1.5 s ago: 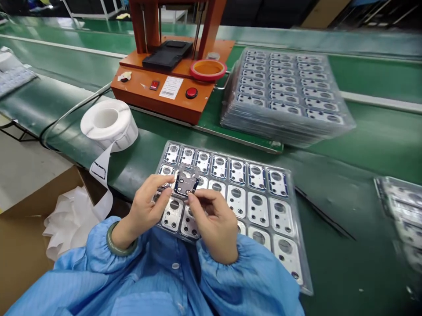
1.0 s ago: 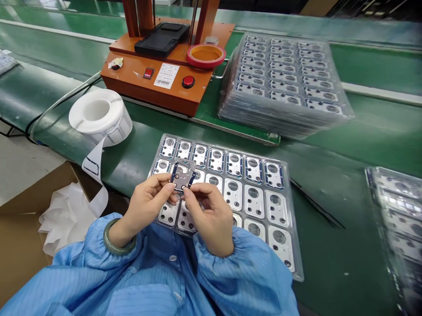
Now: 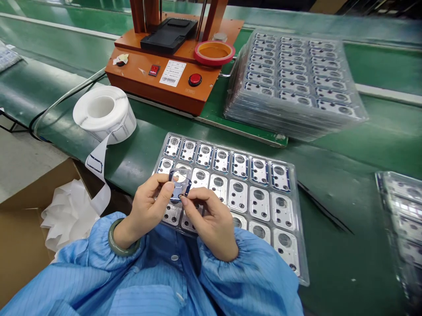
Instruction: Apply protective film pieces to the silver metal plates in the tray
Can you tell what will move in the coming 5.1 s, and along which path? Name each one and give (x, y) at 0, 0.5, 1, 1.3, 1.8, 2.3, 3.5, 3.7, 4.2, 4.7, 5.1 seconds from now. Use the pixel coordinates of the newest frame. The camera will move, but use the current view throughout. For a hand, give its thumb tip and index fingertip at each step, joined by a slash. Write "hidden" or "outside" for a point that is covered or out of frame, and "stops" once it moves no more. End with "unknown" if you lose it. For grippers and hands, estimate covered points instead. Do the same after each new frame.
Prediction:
silver metal plate with dark film border: (180, 184) (173, 190) (169, 193) (168, 196) (168, 195) (167, 190) (182, 212) (183, 214) (184, 215) (182, 211) (180, 210)
left hand: (171, 185)/(176, 182) (163, 183)/(170, 184) (156, 185)/(164, 186) (159, 183)/(164, 188) (159, 182)/(163, 186) (156, 174)/(161, 180) (180, 196)/(183, 202) (181, 194)/(185, 203) (181, 196)/(184, 203) (176, 190)/(181, 198) (179, 196)/(179, 199)
right hand: (185, 198)/(185, 201) (182, 201)/(182, 204) (178, 204)/(179, 208) (175, 206)/(176, 211) (183, 208)/(176, 208) (191, 200)/(180, 201) (192, 194)/(185, 206) (194, 194)/(187, 207) (189, 196)/(189, 211) (185, 199)/(187, 211) (181, 201)/(187, 214)

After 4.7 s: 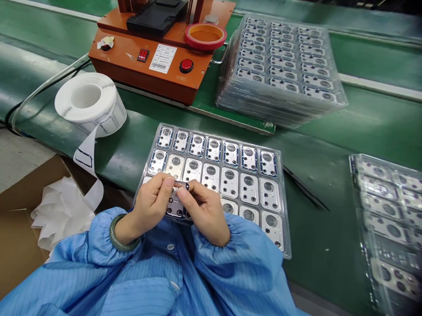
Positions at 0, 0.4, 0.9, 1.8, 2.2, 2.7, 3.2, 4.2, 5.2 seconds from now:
silver metal plate with dark film border: (177, 200) (174, 200) (171, 201) (170, 202) (170, 201) (169, 185) (168, 181) (170, 183) (173, 165)
left hand: (170, 180)/(175, 188) (173, 186)/(173, 189) (164, 191)/(169, 195) (161, 196)/(157, 199) (156, 199)/(162, 197) (159, 174)/(158, 176) (156, 171)/(154, 174) (155, 176)/(162, 171) (149, 171)/(152, 171)
right hand: (179, 188)/(182, 200) (175, 190)/(181, 203) (173, 193)/(178, 205) (169, 195)/(174, 207) (171, 192)/(179, 205) (179, 185)/(176, 191) (178, 192)/(173, 185) (178, 190)/(176, 184) (177, 174)/(175, 175)

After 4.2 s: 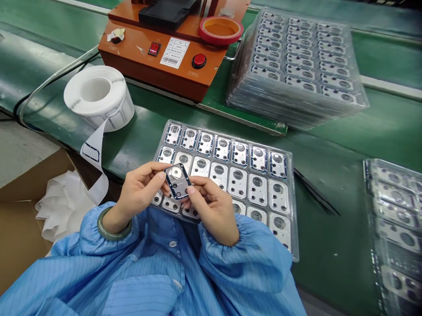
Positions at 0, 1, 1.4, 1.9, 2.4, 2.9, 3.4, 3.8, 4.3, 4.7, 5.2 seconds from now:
silver metal plate with dark film border: (177, 181) (183, 160) stops
dark U-shaped film piece: (91, 152) (91, 152) (91, 152) (91, 152) (93, 154) (88, 151) (79, 147) (76, 144) (76, 178) (163, 188) (194, 194)
white backing strip of film roll: (93, 151) (93, 151) (93, 151) (98, 152) (103, 150) (102, 146) (96, 141) (93, 140) (101, 151) stops
left hand: (165, 174)/(172, 168) (158, 168)/(160, 168) (123, 169)/(127, 168) (89, 164)/(81, 161) (101, 155)/(97, 157) (93, 156)/(91, 157) (84, 152)/(69, 145) (83, 152)/(69, 145) (88, 178)/(85, 184) (152, 180)/(137, 157) (178, 187)/(169, 157)
right hand: (187, 188)/(184, 182) (185, 172)/(183, 173) (178, 178)/(177, 174) (183, 175)/(184, 175) (181, 176)/(182, 176) (179, 177)/(180, 178) (177, 182)/(176, 183) (178, 185)/(174, 183) (178, 185)/(173, 184) (193, 196)/(187, 191) (208, 200)/(205, 205)

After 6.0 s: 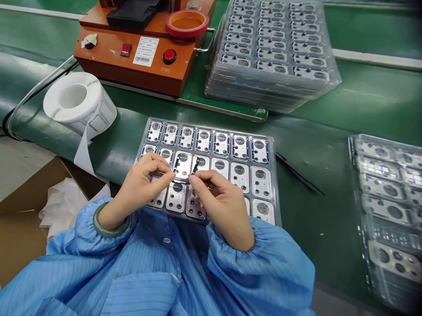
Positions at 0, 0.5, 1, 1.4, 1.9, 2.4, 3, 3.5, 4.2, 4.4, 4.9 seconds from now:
silver metal plate: (182, 164) (182, 164) (182, 164) (182, 164) (182, 164) (182, 164) (182, 164) (182, 164) (182, 164) (185, 161) (188, 158)
dark U-shaped film piece: (185, 170) (184, 164) (185, 162) (186, 162) (186, 161) (186, 162) (186, 161) (186, 162) (186, 162) (185, 161) (188, 158)
left hand: (173, 174)/(170, 178) (175, 165)/(175, 168) (177, 165)/(175, 168) (177, 164)/(177, 166) (177, 165)/(176, 167) (178, 165)/(177, 166) (178, 165)/(178, 166) (178, 166)/(177, 167) (177, 167)/(176, 166) (177, 166)/(176, 166) (176, 165)/(179, 163)
right hand: (191, 177)/(190, 181) (190, 167)/(188, 174) (191, 166)/(189, 174) (191, 166)/(189, 174) (191, 166)/(188, 173) (192, 166)/(190, 173) (192, 167)/(189, 173) (191, 170)/(189, 175) (185, 172)/(191, 172) (186, 171)/(190, 170) (193, 167)/(194, 167)

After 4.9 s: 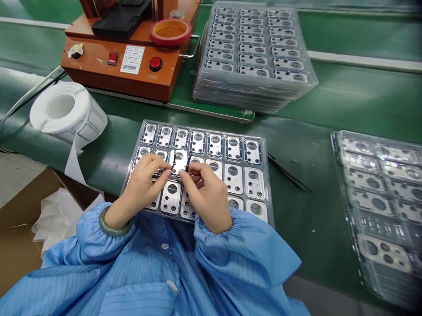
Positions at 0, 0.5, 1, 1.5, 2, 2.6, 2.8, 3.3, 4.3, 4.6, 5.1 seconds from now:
silver metal plate: (179, 162) (187, 166) (181, 168) (176, 169) (174, 171) (165, 179) (165, 180) (161, 182) (158, 185) stops
dark U-shaped film piece: (179, 163) (187, 167) (181, 169) (177, 170) (174, 172) (166, 179) (165, 181) (162, 182) (160, 185) (158, 188) (158, 188)
left hand: (167, 170)/(170, 169) (165, 178)/(167, 158) (169, 173)/(171, 170) (165, 173)/(167, 172) (163, 177)/(165, 175) (156, 173)/(158, 177) (155, 174)/(158, 175) (150, 175)/(156, 173) (148, 179)/(153, 175) (146, 178)/(151, 180) (145, 173)/(150, 181)
right hand: (184, 172)/(185, 171) (186, 180)/(187, 178) (182, 181)/(182, 180) (178, 185)/(179, 184) (176, 187)/(177, 190) (171, 192)/(171, 194) (170, 192)/(170, 196) (169, 194)/(169, 198) (168, 195)/(167, 200) (166, 196)/(166, 200) (172, 201)/(166, 191)

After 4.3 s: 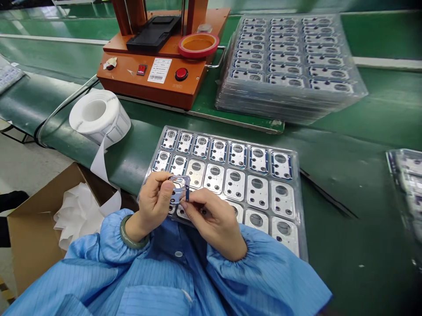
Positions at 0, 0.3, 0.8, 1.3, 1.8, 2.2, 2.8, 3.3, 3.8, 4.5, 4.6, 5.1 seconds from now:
silver metal plate: (179, 190) (176, 192) (178, 192) (171, 188) (175, 195) (187, 207) (192, 215) (192, 214) (185, 203) (183, 207) (183, 207) (187, 206)
dark U-shaped film piece: (179, 190) (177, 193) (178, 193) (172, 189) (176, 195) (187, 208) (192, 215) (192, 214) (185, 203) (183, 207) (183, 207) (187, 206)
left hand: (168, 183)/(173, 180) (166, 182)/(170, 184) (165, 176)/(169, 185) (158, 172)/(163, 182) (165, 179)/(168, 187) (180, 191)/(179, 201) (188, 198)/(186, 206) (188, 193)/(186, 202) (186, 193)/(184, 198) (174, 195)/(180, 199) (173, 195)/(181, 198) (179, 192)/(186, 192)
right hand: (186, 201)/(186, 206) (185, 202)/(185, 206) (190, 207)/(185, 197) (188, 201)/(183, 200) (186, 204)/(185, 210) (194, 204)/(195, 214) (203, 197)/(195, 212) (198, 198)/(197, 211) (189, 201)/(197, 215) (187, 202)/(196, 217) (187, 203)/(195, 218) (191, 202)/(198, 217)

